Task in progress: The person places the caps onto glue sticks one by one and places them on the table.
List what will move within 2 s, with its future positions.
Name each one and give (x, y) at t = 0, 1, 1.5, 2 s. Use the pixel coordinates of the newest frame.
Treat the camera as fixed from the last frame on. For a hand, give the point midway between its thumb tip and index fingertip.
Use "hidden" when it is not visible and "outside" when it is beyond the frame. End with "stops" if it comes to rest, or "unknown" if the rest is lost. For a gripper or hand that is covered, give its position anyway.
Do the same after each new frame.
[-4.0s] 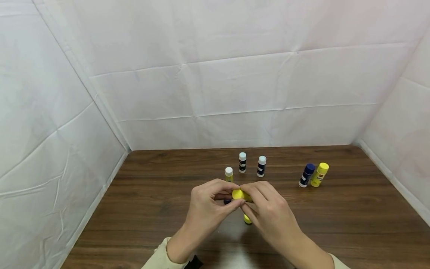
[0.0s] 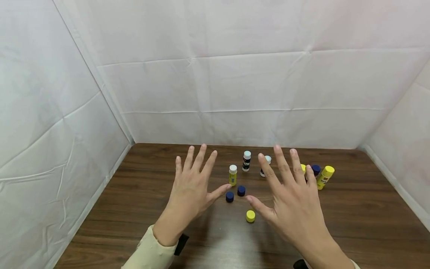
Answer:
left hand: (225, 168) (235, 173) (238, 173) (233, 170)
right hand: (255, 175) (265, 174) unknown

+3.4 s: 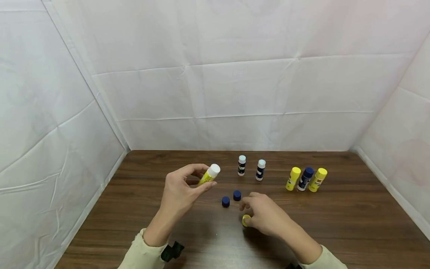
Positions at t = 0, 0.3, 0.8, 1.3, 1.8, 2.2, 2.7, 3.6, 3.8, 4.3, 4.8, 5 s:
yellow glue stick: (209, 176) (210, 176) (211, 177) (210, 179) (212, 181) (223, 188) (228, 194) (230, 197) (230, 198) (230, 199) (231, 197) (236, 193)
yellow cap: (246, 220) (246, 219) (246, 219) (260, 191) (265, 186) (251, 190) (245, 195) (241, 196) (240, 197) (241, 198) (243, 197) (253, 190)
left hand: (216, 175) (216, 176) (218, 177) (216, 177) (218, 180) (226, 187) (232, 192) (236, 194) (237, 195) (237, 196) (238, 195) (237, 190)
right hand: (243, 213) (242, 220) (244, 219) (257, 191) (262, 185) (250, 190) (245, 194) (242, 195) (241, 195) (241, 197) (242, 195) (253, 188)

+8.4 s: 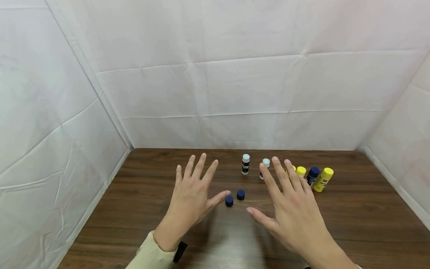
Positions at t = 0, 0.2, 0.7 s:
left hand: (225, 174) (230, 170) (242, 163)

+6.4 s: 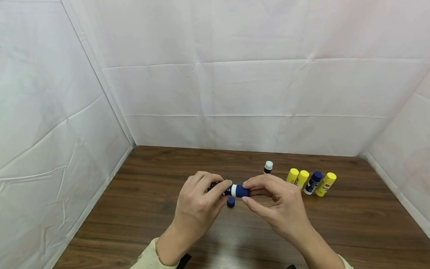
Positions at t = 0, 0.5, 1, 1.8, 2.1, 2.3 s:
dark blue glue stick: (224, 189) (224, 191) (224, 192) (224, 192) (226, 191) (237, 187)
dark blue cap: (243, 191) (239, 193) (238, 193) (238, 192) (241, 191) (253, 184)
right hand: (244, 191) (240, 194) (238, 193) (238, 192) (242, 189) (253, 183)

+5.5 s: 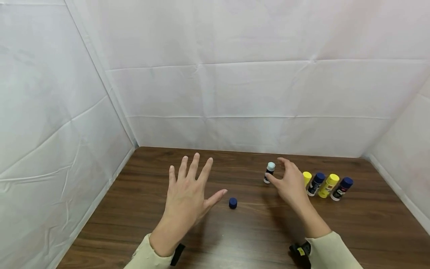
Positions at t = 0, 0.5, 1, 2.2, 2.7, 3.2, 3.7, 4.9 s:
dark blue glue stick: (269, 173) (269, 172) (268, 172) (269, 182) (268, 184) (267, 185) stops
dark blue cap: (232, 203) (232, 203) (232, 203) (232, 203) (232, 203) (237, 202) (236, 201) (232, 181)
left hand: (221, 173) (220, 174) (219, 174) (221, 177) (235, 197) (237, 202) (237, 202) (231, 184)
right hand: (273, 165) (269, 169) (267, 170) (266, 182) (266, 184) (265, 186) stops

